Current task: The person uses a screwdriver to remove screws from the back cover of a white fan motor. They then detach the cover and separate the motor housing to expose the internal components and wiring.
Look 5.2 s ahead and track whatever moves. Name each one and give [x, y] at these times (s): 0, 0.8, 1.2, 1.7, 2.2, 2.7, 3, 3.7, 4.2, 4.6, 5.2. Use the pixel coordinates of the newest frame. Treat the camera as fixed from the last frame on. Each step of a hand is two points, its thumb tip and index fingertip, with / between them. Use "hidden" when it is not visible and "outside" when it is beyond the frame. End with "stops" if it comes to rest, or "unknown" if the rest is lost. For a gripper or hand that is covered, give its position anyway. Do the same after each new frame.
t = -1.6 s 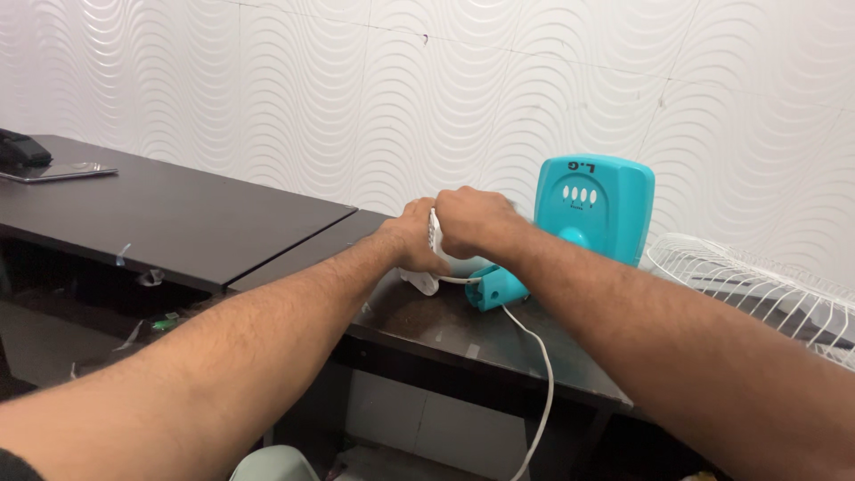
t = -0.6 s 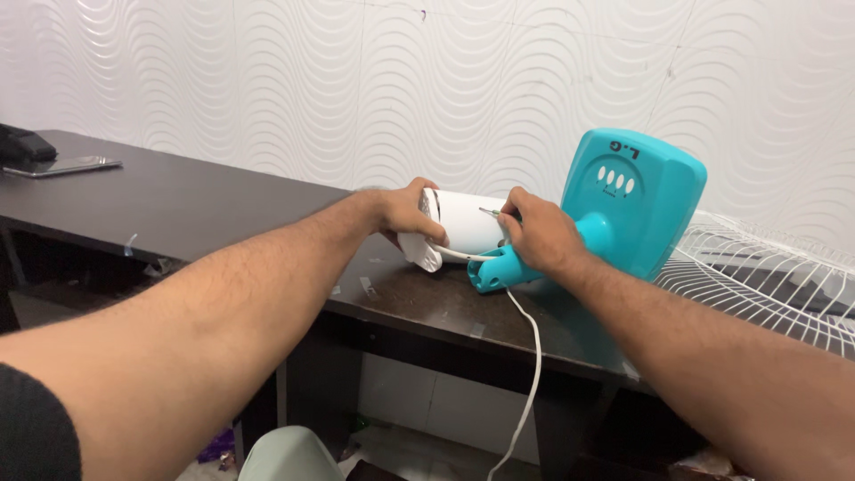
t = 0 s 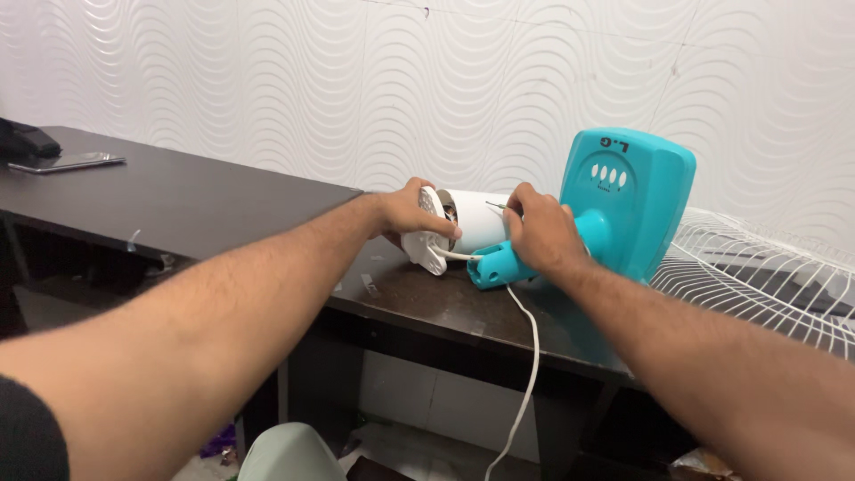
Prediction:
teal fan base: [608, 214] [595, 200] [603, 197] stops
fan motor in white housing: [474, 220] [490, 220] [479, 217] [480, 213] [470, 201] [465, 211] [467, 210] [465, 212] [460, 206] stops
round white vented motor cover: [430, 216] [447, 225] [454, 232] [467, 244] [484, 245] [471, 249] [476, 248] [498, 245] [501, 238] [495, 242] [508, 234]
white plastic neck bracket: [425, 254] [469, 260] [474, 269] [534, 285] stops
green-handled screwdriver: [500, 207] [554, 223] [497, 226] [508, 217] [529, 204] [504, 232] [507, 230] [538, 220] [535, 221] [537, 211] [559, 205]
left hand: [453, 235]/[425, 187] [475, 227]/[436, 197] [485, 247]/[442, 213] [452, 228]/[437, 231] [469, 204]/[467, 202] [432, 213]/[429, 209] [439, 210]/[437, 202] [440, 213]/[424, 211] [466, 253]/[460, 224] [467, 240]/[465, 233] [476, 244]/[477, 233]
right hand: [506, 213]/[513, 207] [537, 225]/[562, 218] [486, 241]/[510, 202] [497, 227]/[515, 206] [505, 209]/[508, 203] [503, 250]/[496, 235] [514, 250]/[498, 234] [530, 240]/[524, 227] [529, 244]/[527, 223] [519, 225]/[526, 210] [509, 217]/[534, 205]

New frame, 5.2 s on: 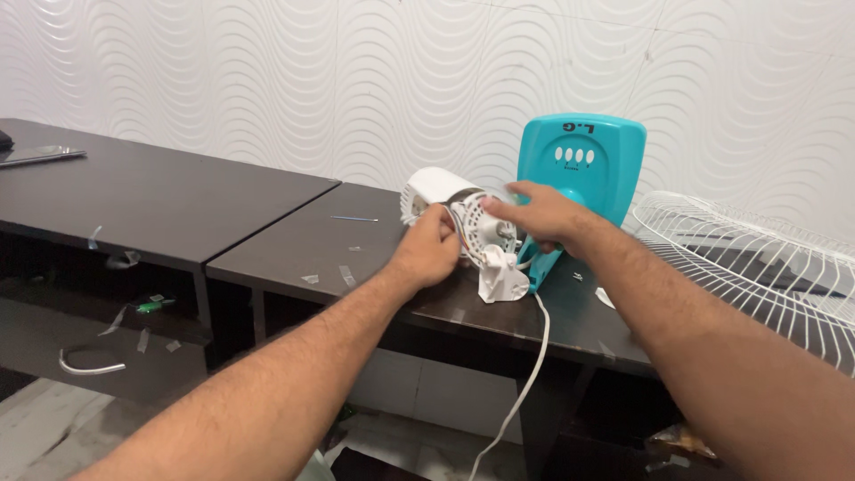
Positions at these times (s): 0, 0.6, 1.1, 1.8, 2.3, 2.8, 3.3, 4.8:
fan motor in white housing: [438, 196] [449, 200] [457, 203] [457, 201] [437, 203] [454, 211] [449, 215] [456, 218]
round white vented motor cover: [486, 224] [515, 218] [548, 209] [578, 142] [494, 196] [500, 231] stops
white plastic neck bracket: [501, 277] [501, 277] [501, 277] [501, 277] [501, 277] [501, 277] [501, 277] [508, 258]
green-handled screwdriver: [537, 193] [560, 186] [606, 172] [630, 139] [591, 161] [561, 179] [538, 234] [530, 194]
left hand: [456, 235]/[457, 224] [456, 244]/[483, 209] [440, 246]/[458, 253] [485, 241]/[494, 237] [476, 243]/[480, 237] [469, 251]/[495, 218] [452, 233]/[471, 235] [456, 175]/[456, 174]
right hand: [487, 207]/[513, 194] [536, 214]/[536, 203] [579, 194]/[579, 188] [599, 150]/[601, 143] [510, 199]/[520, 189] [541, 190]/[560, 197] [527, 248]/[544, 214] [492, 207]/[496, 194]

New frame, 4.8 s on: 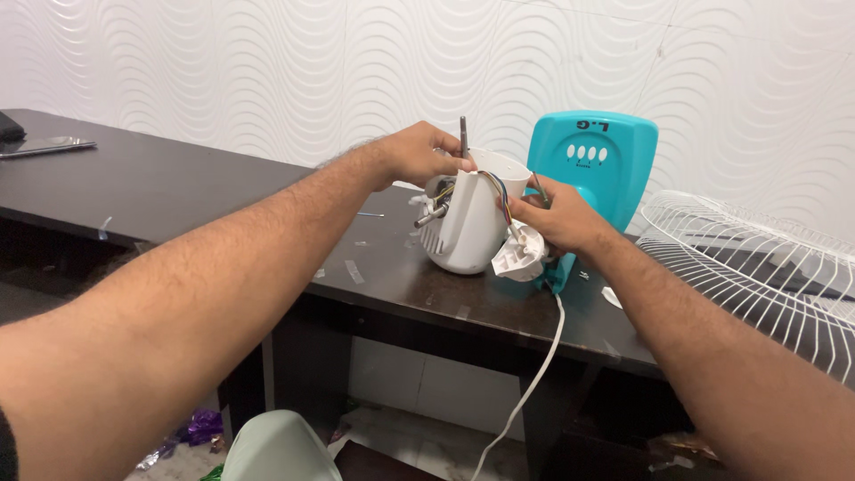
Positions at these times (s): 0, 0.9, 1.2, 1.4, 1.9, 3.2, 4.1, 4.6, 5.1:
fan motor in white housing: [468, 214] [468, 194] [462, 194] [455, 200] [426, 212] [431, 196] [431, 196] [431, 196] [441, 212]
white plastic neck bracket: [520, 254] [527, 280] [527, 280] [527, 280] [527, 280] [501, 272] [519, 237] [516, 239] [517, 257]
green-handled screwdriver: [542, 191] [514, 192] [514, 204] [510, 213] [572, 222] [562, 242] [554, 253] [549, 259] [551, 252]
left hand: [469, 171]/[468, 170] [486, 155]/[481, 150] [477, 171]/[471, 164] [481, 194]/[470, 184] [480, 229]/[471, 216] [519, 291]/[491, 259] [509, 274]/[528, 202] [500, 249]/[477, 250] [471, 235]/[487, 185]
right hand: [504, 203]/[508, 191] [483, 227]/[505, 206] [490, 231]/[512, 169] [499, 242]/[494, 169] [550, 237]/[549, 237] [543, 266]/[529, 244] [545, 235]/[541, 231] [525, 273]/[538, 244] [524, 254]/[527, 235]

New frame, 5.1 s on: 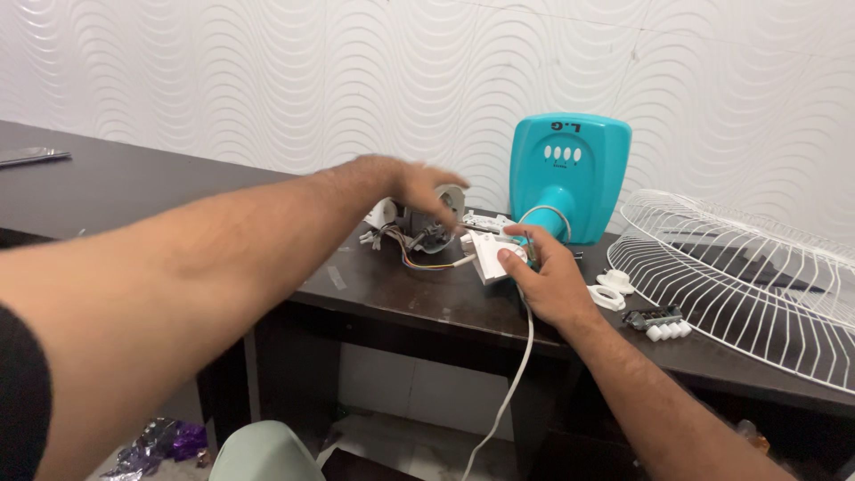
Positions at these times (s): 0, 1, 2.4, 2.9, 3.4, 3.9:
fan motor in white housing: [421, 214] [394, 225] stops
left hand: [452, 236]/[467, 186] [421, 271]/[428, 193] [438, 275]/[445, 200] [452, 256]/[445, 201] [451, 251]/[444, 201] [451, 236]/[441, 197]
right hand: [503, 254]/[505, 235] [521, 247]/[533, 255] [525, 239]/[539, 242] [487, 266]/[513, 247] [501, 249]/[533, 248] [491, 269]/[526, 258]

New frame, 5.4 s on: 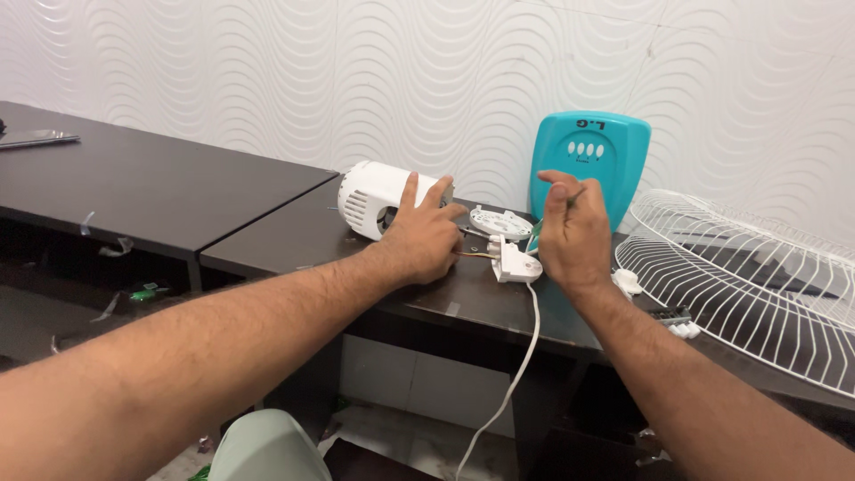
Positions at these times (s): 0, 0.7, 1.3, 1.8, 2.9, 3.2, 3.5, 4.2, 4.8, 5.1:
teal fan base: [588, 176] [581, 187] [583, 188] [581, 189] [571, 191] [571, 191] [571, 191] [514, 149] [460, 167] [457, 166]
fan motor in white housing: [390, 202] [391, 190] [395, 186] [395, 186] [384, 193] [385, 191] [388, 179] stops
white plastic neck bracket: [513, 262] [513, 262] [482, 254] [454, 250] [412, 248] [403, 247] [383, 254] stops
green-handled screwdriver: [541, 230] [557, 242] [550, 250] [544, 251] [447, 217] [437, 211] [575, 184] [563, 225] [543, 234] [536, 234]
left hand: [451, 263]/[448, 259] [433, 225]/[454, 192] [486, 278]/[484, 241] [447, 275]/[463, 242] [354, 190]/[368, 165] [362, 197]/[381, 139] [504, 199]/[494, 173] [486, 193]/[463, 188] [460, 202]/[434, 193] [451, 178]/[440, 170]
right hand: [555, 179]/[542, 170] [545, 224]/[539, 220] [537, 234]/[532, 226] [527, 236]/[523, 226] [409, 248]/[422, 228] [411, 232]/[417, 222] [569, 167]/[564, 164] [538, 219]/[545, 219] [525, 228]/[533, 228] [517, 226]/[527, 225]

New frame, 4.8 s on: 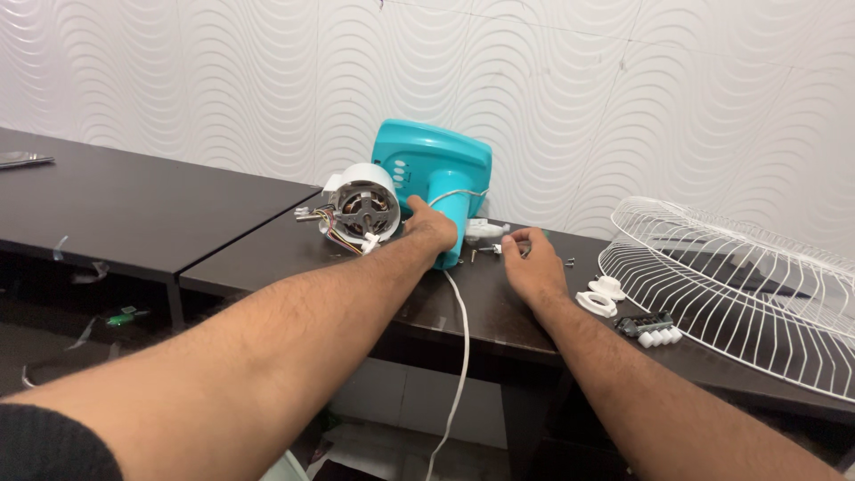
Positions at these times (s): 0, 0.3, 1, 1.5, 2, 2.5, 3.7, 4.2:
teal fan base: [441, 180] [437, 179] [433, 181] [421, 182] [412, 188] [407, 179] [420, 186] [420, 186]
green-handled screwdriver: [525, 246] [518, 246] [463, 220] [451, 223] [441, 231] [492, 223] [524, 263] [542, 255]
left hand: [443, 214]/[416, 206] [432, 191]/[421, 184] [402, 223]/[385, 174] [397, 223]/[382, 183] [386, 229]/[385, 192] [431, 217]/[431, 184] [494, 278]/[493, 266] [492, 285]/[489, 268]
right hand: [506, 240]/[515, 240] [498, 238]/[509, 237] [407, 234]/[453, 205] [398, 241]/[442, 210] [387, 245]/[431, 217] [443, 242]/[475, 203] [506, 284]/[502, 261] [519, 267]/[522, 249]

